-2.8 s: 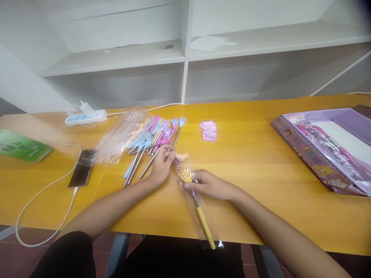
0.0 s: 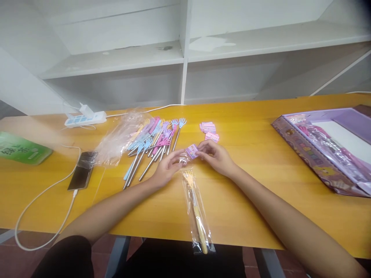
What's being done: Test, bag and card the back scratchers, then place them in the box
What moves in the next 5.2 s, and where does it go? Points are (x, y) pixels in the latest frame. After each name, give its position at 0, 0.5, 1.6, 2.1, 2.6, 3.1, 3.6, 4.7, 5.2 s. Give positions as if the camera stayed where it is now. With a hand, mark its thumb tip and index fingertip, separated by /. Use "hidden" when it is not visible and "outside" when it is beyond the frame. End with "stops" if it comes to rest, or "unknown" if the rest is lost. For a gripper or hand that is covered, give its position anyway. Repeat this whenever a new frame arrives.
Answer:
yellow back scratcher in clear bag: (196, 208) (196, 208) (196, 208) (195, 210) (191, 213) (195, 214) (192, 211) (200, 204) (368, 130)
pink header card: (192, 152) (189, 157) (188, 160) (189, 162) (186, 167) (189, 166) (190, 165) (184, 158) (354, 86)
left hand: (184, 164)/(186, 151) (183, 165)/(188, 151) (180, 164)/(186, 146) (184, 166)/(188, 148) (184, 162)/(184, 161) (189, 166)/(186, 159) (185, 164)/(188, 165) (177, 156)/(171, 156) (179, 160)/(178, 160)
right hand: (196, 152)/(198, 149) (196, 157)/(190, 156) (196, 156)/(190, 154) (195, 156)/(194, 151) (192, 163)/(190, 164) (194, 157)/(192, 160) (198, 162)/(200, 171) (192, 195)/(196, 194) (354, 121)/(348, 131)

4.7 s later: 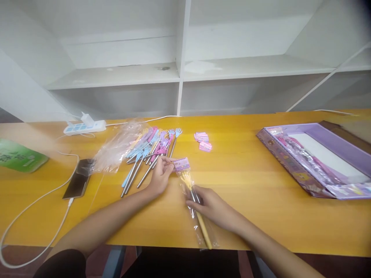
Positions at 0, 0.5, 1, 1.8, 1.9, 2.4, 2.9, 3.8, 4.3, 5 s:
yellow back scratcher in clear bag: (196, 207) (330, 143) (322, 148) (309, 157) stops
pink header card: (181, 164) (315, 108) (301, 115) (280, 126) stops
pink back scratcher with metal shaft: (149, 170) (149, 170) (149, 170) (151, 169) (152, 169) (153, 169) (151, 171) (190, 158) (196, 146) (196, 146)
blue back scratcher with metal shaft: (130, 175) (130, 175) (130, 175) (130, 175) (130, 176) (133, 184) (125, 198) (125, 204) stops
left hand: (175, 164)/(169, 164) (177, 167)/(175, 167) (179, 171)/(179, 171) (171, 167)/(177, 167) (163, 159)/(167, 157) (150, 157)/(154, 156) (151, 163)/(153, 166) (162, 153)/(162, 154) (153, 157)/(151, 156) (153, 162)/(151, 165)
right hand: (189, 201)/(193, 200) (320, 135)/(318, 144) unknown

